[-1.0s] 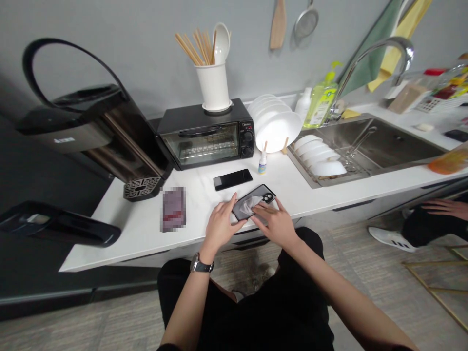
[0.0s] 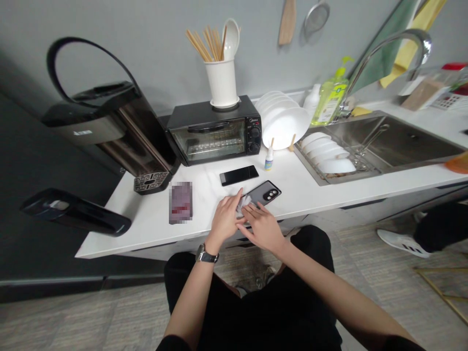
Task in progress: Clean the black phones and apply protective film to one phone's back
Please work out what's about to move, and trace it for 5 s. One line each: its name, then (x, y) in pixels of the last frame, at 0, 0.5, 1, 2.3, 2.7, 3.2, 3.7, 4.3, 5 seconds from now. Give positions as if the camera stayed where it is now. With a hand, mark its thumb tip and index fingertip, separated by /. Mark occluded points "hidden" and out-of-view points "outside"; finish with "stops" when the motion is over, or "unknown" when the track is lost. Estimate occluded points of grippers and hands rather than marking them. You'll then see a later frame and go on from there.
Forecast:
small gray-white wipe: (245, 203) (249, 198) (250, 199) (243, 203) (245, 204) (261, 188) (244, 202) (253, 203) (261, 190)
right hand: (238, 222)/(238, 212) (242, 216)/(245, 203) (246, 212)/(249, 200) (241, 226)/(243, 206) (247, 220)/(246, 205) (254, 203)/(257, 192) (237, 221)/(242, 205) (254, 217)/(253, 203) (251, 207)/(255, 195)

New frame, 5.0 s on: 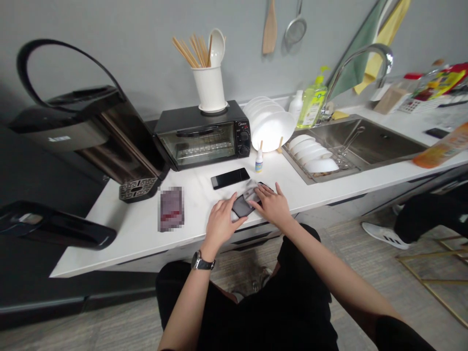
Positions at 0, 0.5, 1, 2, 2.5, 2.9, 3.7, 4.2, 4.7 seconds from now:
dark gray-backed smartphone: (250, 201) (254, 199) (253, 199) (238, 202) (253, 199) (247, 199) (244, 198) (251, 196) (250, 197)
small gray-white wipe: (252, 193) (237, 211) (240, 206) (263, 190) (259, 188) (256, 187) (252, 185) hidden hidden
left hand: (245, 218)/(238, 194) (243, 219)/(238, 193) (244, 219)/(237, 194) (230, 206)/(224, 190) (232, 209)/(235, 204) stops
right hand: (244, 210)/(247, 198) (241, 224)/(240, 208) (241, 225)/(242, 206) (266, 191)/(263, 194) (239, 209)/(232, 197) (264, 193)/(255, 183) (254, 196)/(253, 179) (244, 213)/(228, 200) (242, 210)/(239, 193)

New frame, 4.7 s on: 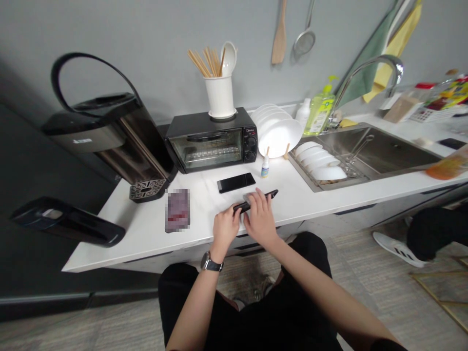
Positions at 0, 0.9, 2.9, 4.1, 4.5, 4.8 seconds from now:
small gray-white wipe: hidden (249, 197) (234, 203) (259, 195) (232, 209) (252, 196)
right hand: (247, 213)/(245, 196) (247, 216)/(245, 193) (236, 224)/(225, 206) (260, 206)/(258, 189) (244, 220)/(231, 205) (252, 205)/(252, 188)

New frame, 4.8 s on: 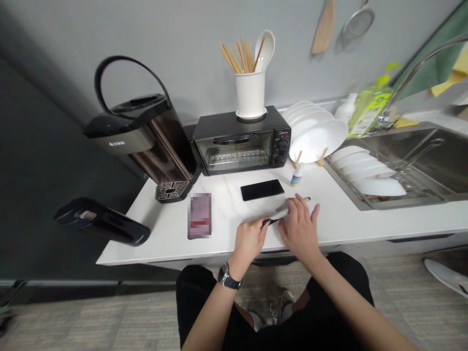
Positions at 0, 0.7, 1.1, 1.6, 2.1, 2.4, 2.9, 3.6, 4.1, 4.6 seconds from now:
small gray-white wipe: (282, 210) (291, 207) (260, 220) (262, 213) (278, 209) (283, 209) (259, 222) (272, 213) (260, 220) (261, 220)
left hand: (267, 224)/(269, 221) (264, 226)/(272, 219) (257, 229)/(262, 232) (257, 224)/(262, 228) (261, 222)/(263, 228) (264, 221)/(263, 227) (255, 226)/(261, 229) (261, 222)/(261, 227) (256, 224)/(259, 231) (257, 224)/(261, 228)
right hand: (283, 219)/(284, 200) (291, 217)/(293, 198) (271, 236)/(258, 216) (267, 236)/(260, 212) (277, 231)/(270, 209) (291, 223)/(281, 204) (266, 241)/(256, 218) (285, 229)/(275, 205) (266, 242)/(255, 218) (267, 241)/(259, 215)

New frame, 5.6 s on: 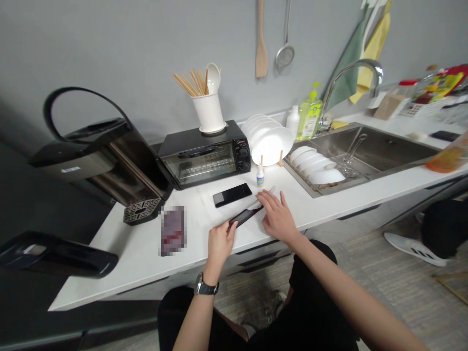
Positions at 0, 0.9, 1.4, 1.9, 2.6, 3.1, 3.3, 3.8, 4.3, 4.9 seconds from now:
dark gray-backed smartphone: (247, 214) (247, 215) (254, 207) (249, 209) (244, 216) (250, 208) (245, 215) (251, 211) (252, 202) (251, 213)
small gray-white wipe: (263, 199) (252, 209) (234, 220) (238, 216) (244, 211) (226, 227) (253, 203) (233, 219) (263, 180) (238, 199)
left hand: (235, 223)/(236, 226) (235, 222)/(235, 228) (231, 227)/(234, 231) (228, 229)/(232, 235) (234, 225)/(235, 230) (229, 228)/(232, 235) (236, 223)/(234, 231) (233, 224)/(233, 234) (252, 202)/(252, 204) (243, 207)/(248, 211)
right hand: (266, 219)/(253, 197) (261, 207)/(252, 191) (231, 214)/(237, 217) (218, 222)/(223, 226) (242, 204)/(245, 211) (223, 220)/(228, 223) (251, 196)/(252, 204) (230, 217)/(236, 217) (274, 183)/(256, 188) (237, 202)/(241, 197)

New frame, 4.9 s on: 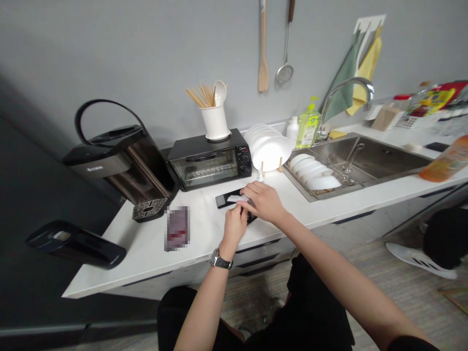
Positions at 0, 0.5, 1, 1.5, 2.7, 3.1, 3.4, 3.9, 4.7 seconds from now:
small gray-white wipe: (238, 199) (239, 203) (239, 201) (239, 199) (257, 186) (248, 199) (237, 204) (257, 190) (250, 186)
right hand: (237, 202)/(241, 198) (235, 204)/(236, 196) (235, 202)/(229, 202) (236, 201)/(236, 198) (233, 205)/(232, 203) (237, 202)/(240, 192) (234, 206)/(231, 200) (234, 209)/(229, 210) (233, 207)/(232, 209)

